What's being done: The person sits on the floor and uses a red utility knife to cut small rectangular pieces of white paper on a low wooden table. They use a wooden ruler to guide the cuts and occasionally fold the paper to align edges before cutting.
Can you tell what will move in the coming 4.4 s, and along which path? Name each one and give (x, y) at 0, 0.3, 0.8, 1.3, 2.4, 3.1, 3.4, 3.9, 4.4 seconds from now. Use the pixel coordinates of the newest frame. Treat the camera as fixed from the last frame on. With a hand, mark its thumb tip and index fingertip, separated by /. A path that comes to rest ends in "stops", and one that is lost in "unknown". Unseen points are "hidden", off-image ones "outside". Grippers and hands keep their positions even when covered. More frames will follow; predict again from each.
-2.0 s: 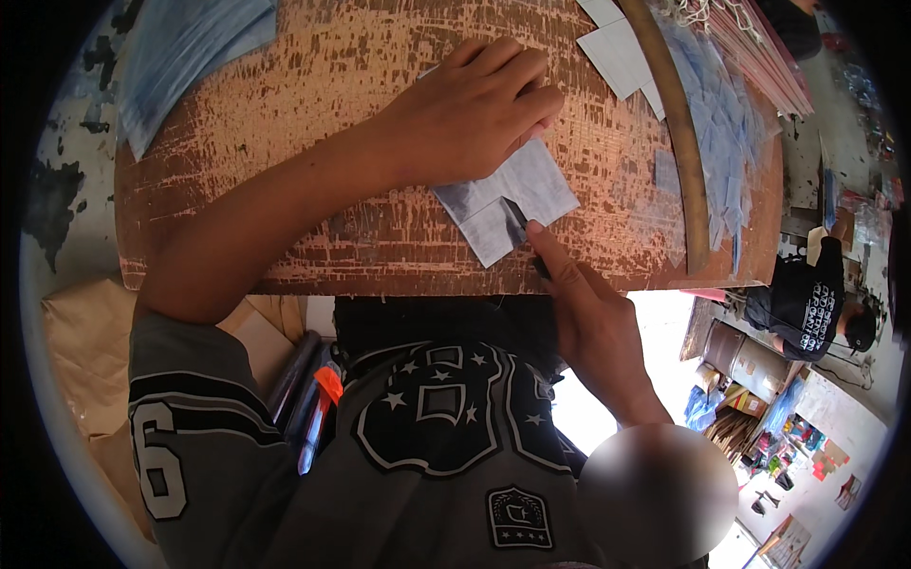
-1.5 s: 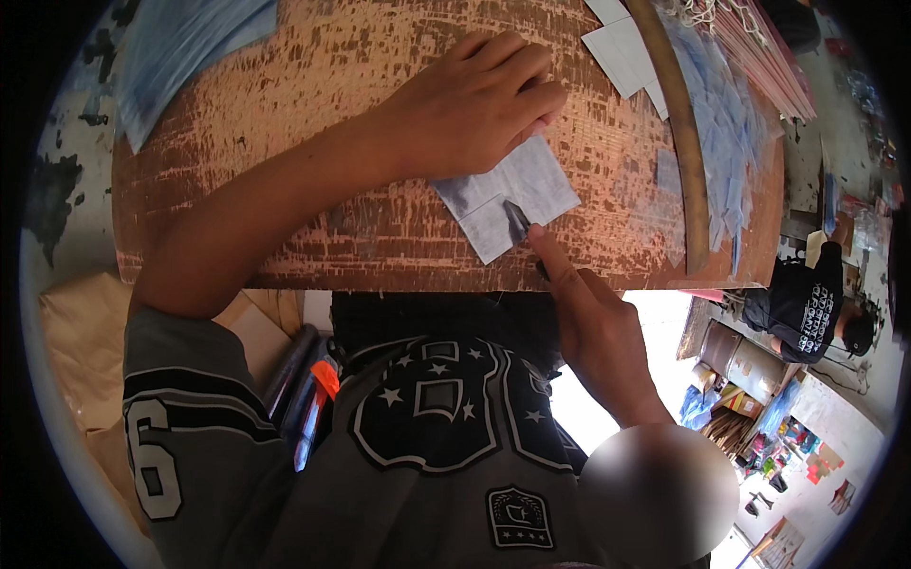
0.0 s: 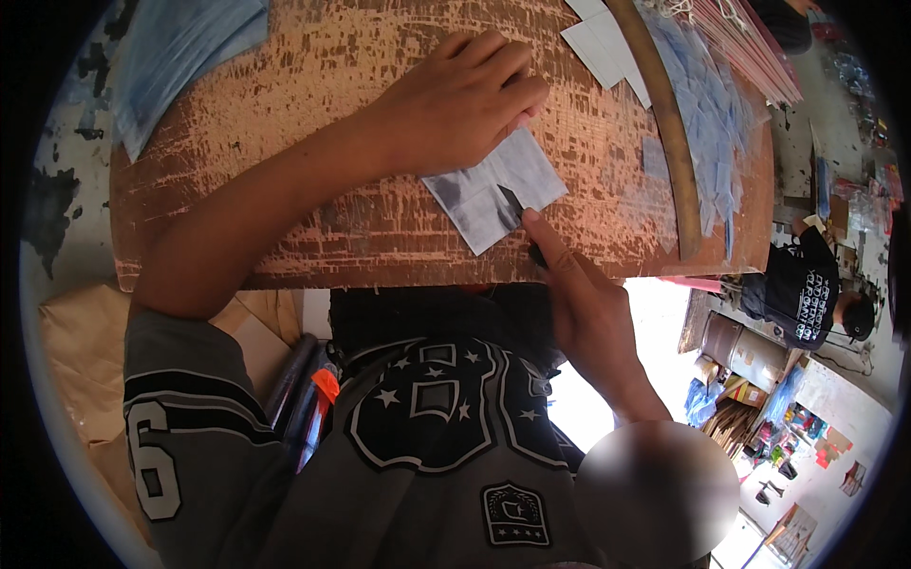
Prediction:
red utility knife: (532, 240) (526, 239) (528, 242) (528, 240) (541, 262) (670, 197) (657, 140) (654, 140) (669, 164)
white notched template with plastic film: (492, 181) (491, 181) (491, 181) (491, 181) (491, 185) (490, 182) (489, 176) (488, 174) (496, 161)
clear plastic sheet: (495, 186) (494, 187) (495, 187) (495, 187) (494, 191) (488, 185) (484, 174) (480, 162) (579, 91)
left hand: (519, 117)/(517, 105) (520, 115)/(521, 106) (521, 116)/(520, 105) (516, 116)/(519, 104) (515, 117)/(518, 107) (519, 112)/(517, 99) (515, 144)/(507, 102) (500, 134)/(488, 88) (544, 28)/(509, 16)
right hand: (555, 276)/(530, 219) (555, 274)/(523, 216) (553, 276)/(526, 216) (556, 276)/(525, 216) (561, 320)/(544, 250) (661, 222)/(682, 183) (644, 162)/(674, 136) (644, 154)/(679, 135) (643, 197)/(661, 150)

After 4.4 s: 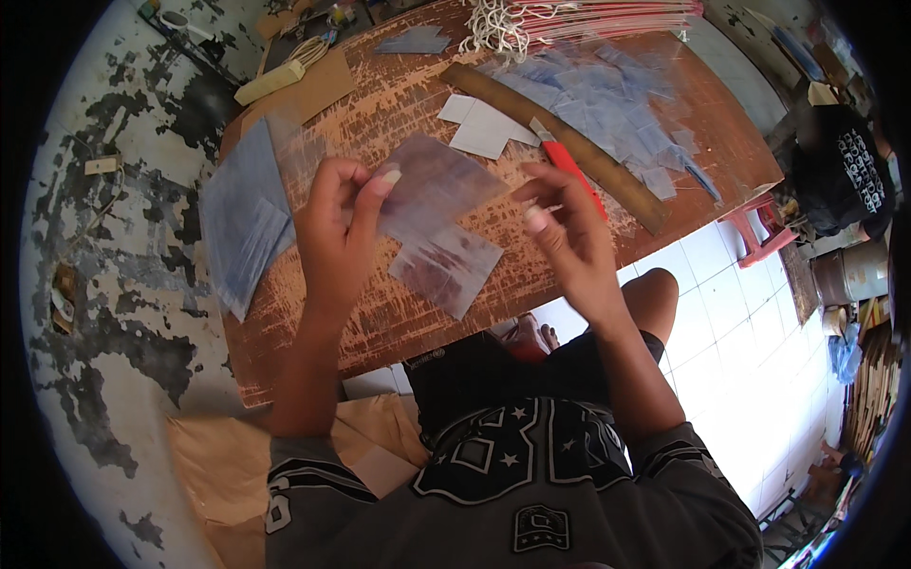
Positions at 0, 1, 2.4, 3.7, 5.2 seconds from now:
clear plastic sheet: (431, 189) (484, 301) (426, 412) (489, 363) (322, 148)
left hand: (384, 178)/(370, 183) (480, 284)/(489, 282) (425, 390)/(433, 386) (444, 322)/(472, 323) (428, 304)/(410, 278)
right hand: (520, 215)/(528, 173) (519, 294)/(509, 276) (621, 341)/(611, 351) (506, 378)/(491, 369) (497, 267)/(504, 236)

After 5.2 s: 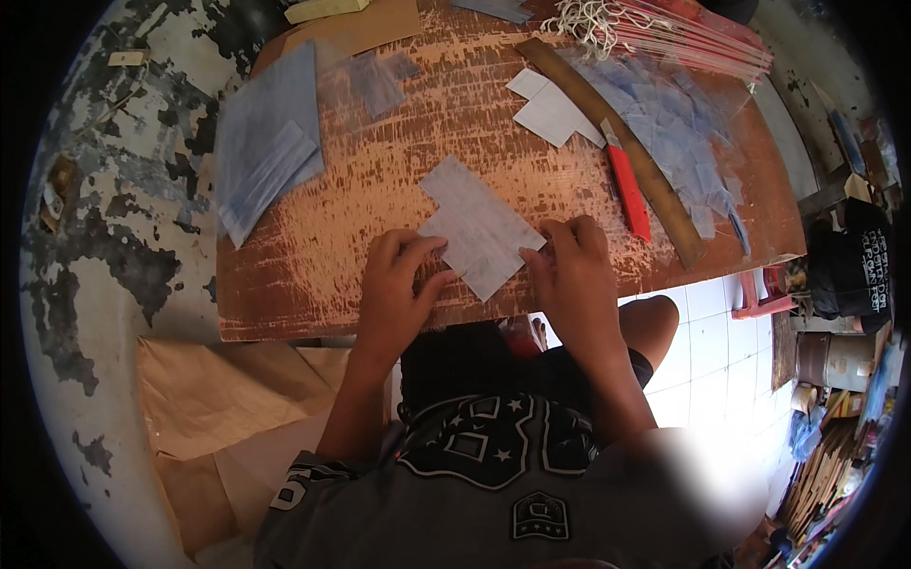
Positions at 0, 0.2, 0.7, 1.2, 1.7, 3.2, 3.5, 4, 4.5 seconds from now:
red utility knife: (628, 186) (628, 186) (628, 186) (628, 186) (628, 186) (628, 186) (628, 186) (622, 171) (598, 253)
white notched template with plastic film: (478, 228) (478, 228) (474, 219) (460, 205) (481, 209) (449, 259) (458, 225) (459, 222) (483, 241)
left hand: (449, 275)/(438, 243) (451, 276)/(439, 249) (450, 272)/(436, 239) (431, 266)/(447, 242) (452, 263)/(478, 256) (402, 239)/(401, 210) (410, 193)/(409, 185) (416, 199)/(397, 180) (477, 211)/(490, 166)
right hand: (531, 256)/(546, 227) (524, 258)/(542, 231) (526, 241)/(539, 222) (532, 243)/(545, 223) (550, 244)/(557, 220) (522, 273)/(528, 249) (551, 245)/(560, 219) (619, 189)/(635, 159) (600, 273)/(595, 229)

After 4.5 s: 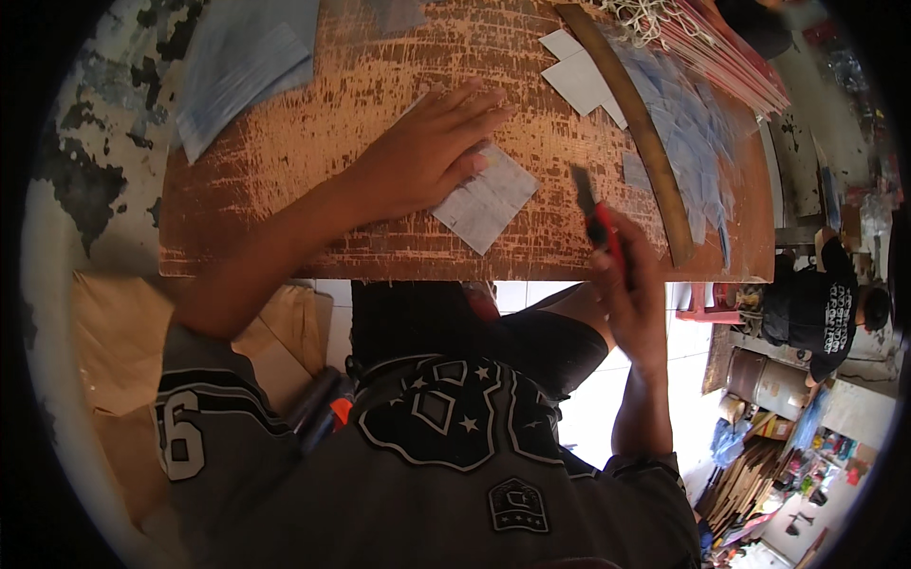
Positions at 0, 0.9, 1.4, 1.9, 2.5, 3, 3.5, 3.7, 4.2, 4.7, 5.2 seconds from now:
red utility knife: (605, 232) (530, 239) (530, 235) (533, 230) (531, 232) (529, 235) (537, 246) (539, 249) (545, 259) (558, 268) (534, 237)
right hand: (600, 252)/(604, 206) (556, 273)/(527, 224) (561, 268)/(523, 218) (566, 263)/(526, 213) (563, 264)/(525, 214) (575, 272)/(522, 218) (576, 279)/(529, 227) (577, 281)/(532, 230) (586, 291)/(537, 236) (596, 302)/(549, 249) (563, 270)/(525, 220)

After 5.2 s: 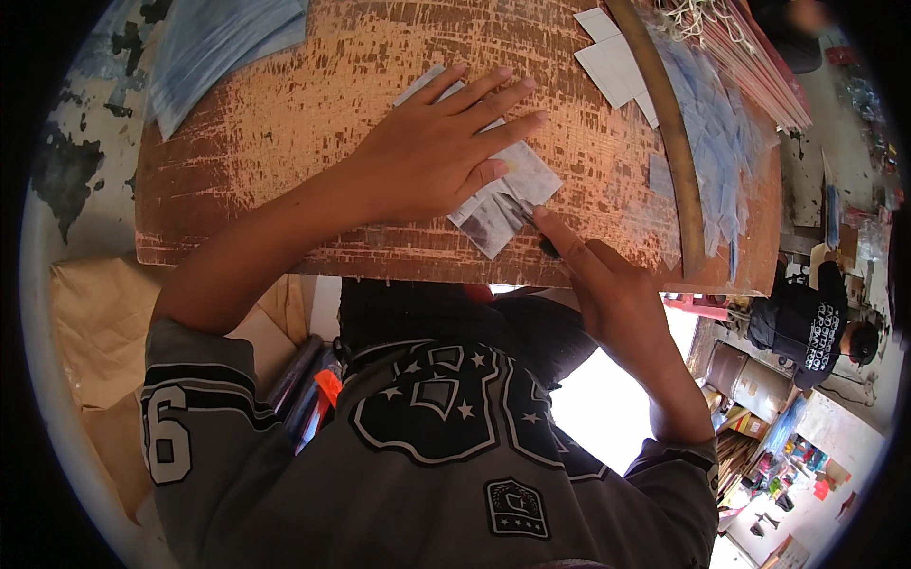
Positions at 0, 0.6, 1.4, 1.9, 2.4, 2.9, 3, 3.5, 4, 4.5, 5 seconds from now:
red utility knife: (548, 239) (543, 239) (543, 239) (548, 247) (552, 257) (555, 261) (555, 261) (556, 264) (564, 270) (560, 270) (578, 287)
right hand: (573, 273)/(541, 219) (572, 272)/(535, 217) (577, 272)/(534, 216) (588, 284)/(539, 221) (587, 289)/(547, 233) (587, 292)/(549, 234) (587, 295)/(548, 234) (588, 297)/(548, 236) (587, 297)/(556, 246) (595, 301)/(557, 248) (601, 311)/(574, 259)

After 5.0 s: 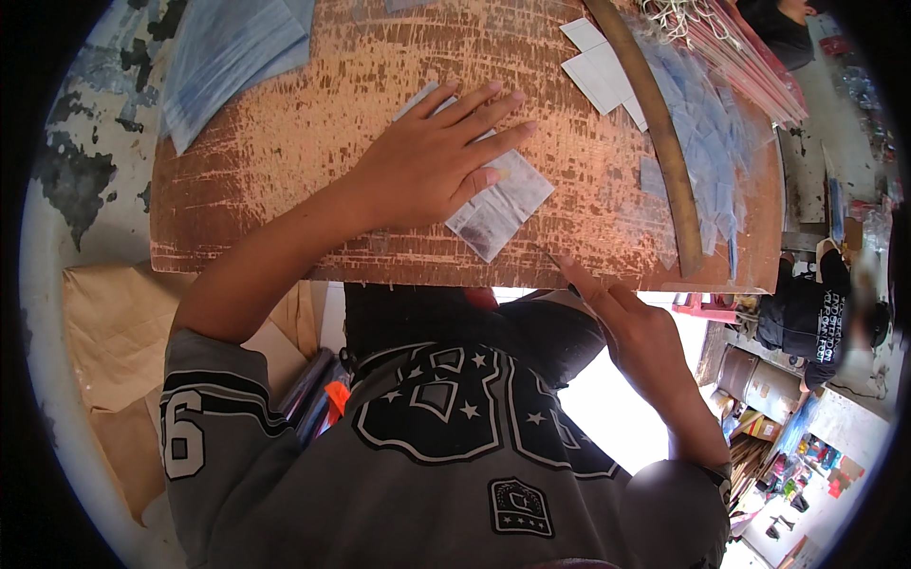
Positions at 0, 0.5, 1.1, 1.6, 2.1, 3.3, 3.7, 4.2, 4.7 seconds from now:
red utility knife: (575, 289) (651, 323) (644, 318) (627, 300) (564, 262) (552, 245) (562, 243) (562, 247) (577, 246)
white notched template with plastic film: (494, 196) (488, 195) (463, 194) (471, 198) (485, 207) (491, 208) stops
left hand: (487, 168)/(527, 127) (480, 172)/(509, 123) (481, 174)/(474, 126) (470, 159)/(458, 154) (490, 213)/(521, 140) (497, 224)/(525, 145) stops
right hand: (600, 312)/(569, 261) (644, 346)/(662, 290) (635, 342)/(652, 297) (615, 329)/(637, 279) (573, 293)/(574, 240) (575, 279)/(558, 229) (579, 277)/(562, 222) (585, 279)/(565, 226) (595, 279)/(580, 223)

